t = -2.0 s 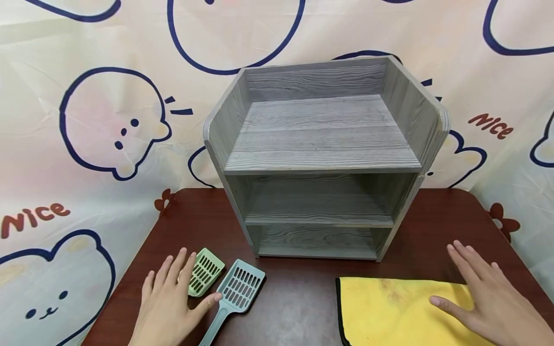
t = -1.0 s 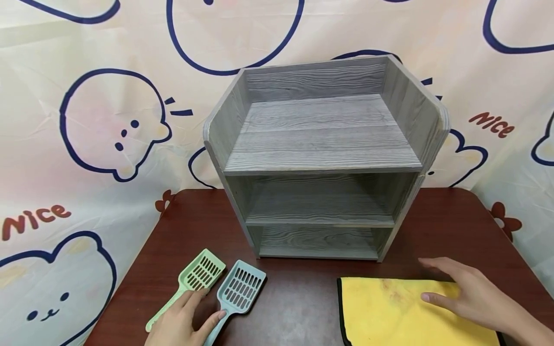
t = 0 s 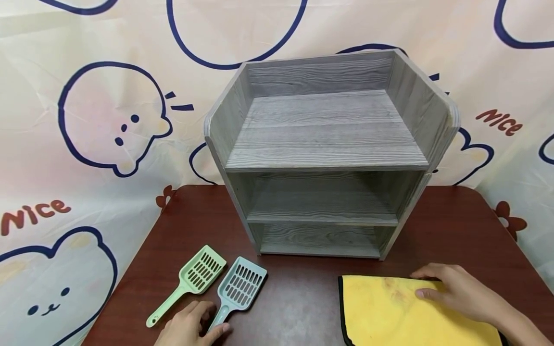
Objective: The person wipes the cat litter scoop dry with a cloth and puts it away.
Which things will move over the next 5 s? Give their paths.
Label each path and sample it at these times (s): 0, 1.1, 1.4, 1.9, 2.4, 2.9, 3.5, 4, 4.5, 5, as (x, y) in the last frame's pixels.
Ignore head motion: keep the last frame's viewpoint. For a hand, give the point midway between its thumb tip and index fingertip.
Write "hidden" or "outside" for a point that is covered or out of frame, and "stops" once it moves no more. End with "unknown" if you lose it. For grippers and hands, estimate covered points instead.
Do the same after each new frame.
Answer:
blue cat litter scoop: (236, 292) (237, 298) (244, 293) (280, 272) (288, 271) (297, 268) (313, 257) (312, 259) (310, 256) (317, 264)
yellow cloth with black trim: (416, 311) (417, 311) (410, 312) (400, 305) (406, 303) (402, 294) (393, 284) (394, 287) (432, 285) (411, 281)
left hand: (218, 318) (212, 319) (218, 308) (253, 282) (262, 280) (271, 278) (286, 267) (285, 268) (282, 265) (291, 272)
right hand: (406, 286) (417, 292) (423, 298) (421, 290) (425, 280) (407, 269) (394, 254) (396, 253) (436, 248) (423, 243)

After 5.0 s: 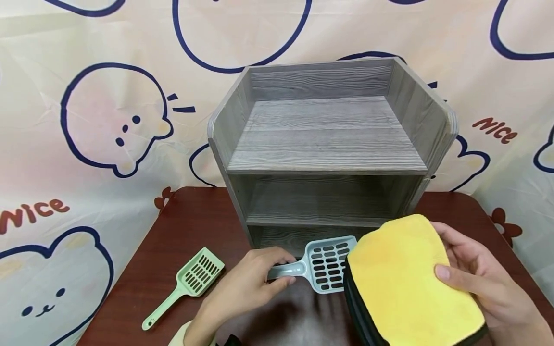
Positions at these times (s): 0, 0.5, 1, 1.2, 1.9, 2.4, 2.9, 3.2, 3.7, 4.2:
blue cat litter scoop: (317, 266) (316, 276) (313, 271) (313, 272) (322, 279) (323, 282) (326, 271) (323, 272) (324, 279) (323, 275)
yellow cloth with black trim: (410, 284) (383, 286) (379, 282) (375, 283) (371, 291) (371, 293) (394, 281) (381, 285) (372, 292) (371, 288)
left hand: (291, 275) (302, 282) (296, 277) (298, 278) (307, 286) (310, 287) (302, 278) (305, 281) (311, 285) (307, 281)
right hand: (422, 246) (392, 249) (381, 246) (375, 248) (360, 261) (360, 262) (392, 247) (381, 251) (361, 261) (366, 257)

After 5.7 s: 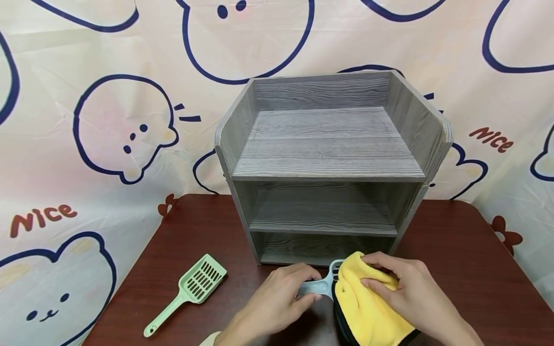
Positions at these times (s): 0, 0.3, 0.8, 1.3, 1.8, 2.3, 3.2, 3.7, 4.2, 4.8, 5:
blue cat litter scoop: (328, 285) (324, 278) (318, 271) (310, 264) (314, 261) (324, 263) (322, 259) (320, 261) (333, 250) (326, 256) (319, 263)
yellow cloth with black trim: (370, 303) (378, 292) (418, 285) (431, 283) (407, 287) (375, 296) (375, 292) (384, 286) (353, 293) (368, 291) (379, 285)
left hand: (315, 290) (307, 284) (293, 277) (282, 272) (287, 271) (298, 271) (295, 266) (294, 266) (307, 258) (299, 264) (294, 269)
right hand: (355, 273) (374, 263) (420, 251) (427, 250) (400, 250) (373, 255) (376, 251) (384, 247) (359, 251) (367, 248) (377, 247)

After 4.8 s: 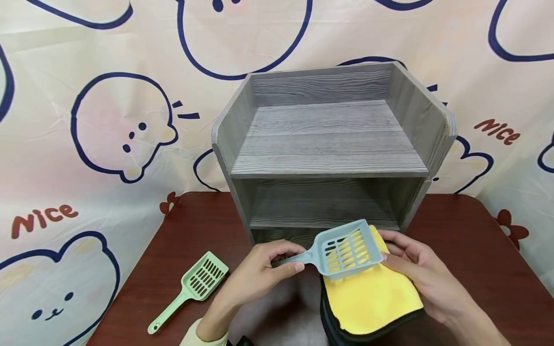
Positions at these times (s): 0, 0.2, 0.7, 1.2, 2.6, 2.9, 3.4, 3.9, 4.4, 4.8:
blue cat litter scoop: (327, 254) (320, 261) (328, 257) (339, 255) (337, 258) (332, 260) (322, 266) (316, 272) (322, 275) (325, 277)
yellow cloth with black trim: (370, 288) (381, 282) (368, 293) (356, 297) (364, 300) (371, 300) (384, 286) (387, 271) (386, 266) (382, 268)
left hand: (300, 262) (295, 267) (303, 265) (312, 263) (311, 266) (306, 268) (296, 274) (289, 278) (294, 278) (299, 279)
right hand: (369, 246) (379, 244) (369, 252) (360, 262) (366, 259) (372, 259) (386, 249) (391, 245) (387, 241) (381, 242)

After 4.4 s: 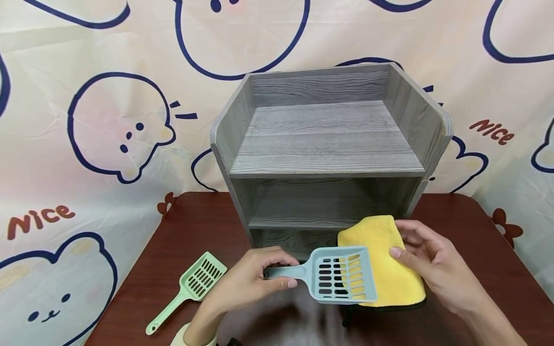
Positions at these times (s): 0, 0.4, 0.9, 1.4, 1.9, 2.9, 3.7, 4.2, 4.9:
blue cat litter scoop: (320, 274) (324, 276) (339, 277) (330, 271) (329, 269) (327, 269) (342, 271) (331, 267) (312, 251)
yellow cloth with black trim: (383, 265) (380, 266) (356, 273) (380, 265) (383, 265) (380, 266) (360, 280) (372, 280) (398, 287)
left hand: (293, 278) (298, 278) (310, 280) (303, 275) (303, 274) (301, 274) (313, 274) (303, 272) (286, 260)
right hand: (384, 240) (378, 241) (363, 246) (382, 239) (384, 237) (380, 238) (365, 248) (372, 249) (400, 254)

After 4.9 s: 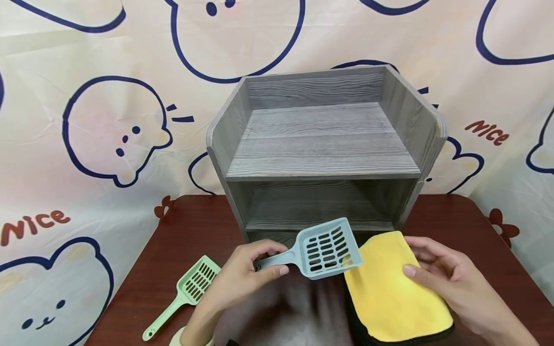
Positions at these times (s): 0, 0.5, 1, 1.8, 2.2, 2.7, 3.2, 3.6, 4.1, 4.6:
blue cat litter scoop: (309, 253) (312, 246) (320, 246) (325, 243) (337, 240) (331, 240) (331, 244) (337, 242) (324, 244) (329, 246)
yellow cloth with black trim: (396, 288) (396, 294) (388, 299) (384, 301) (366, 308) (376, 301) (380, 303) (364, 309) (381, 301) (374, 306)
left hand: (284, 262) (286, 257) (294, 255) (299, 253) (312, 252) (306, 250) (306, 254) (312, 254) (301, 255) (305, 257)
right hand: (397, 255) (402, 261) (393, 268) (389, 272) (369, 279) (382, 272) (383, 273) (366, 280) (387, 270) (377, 275)

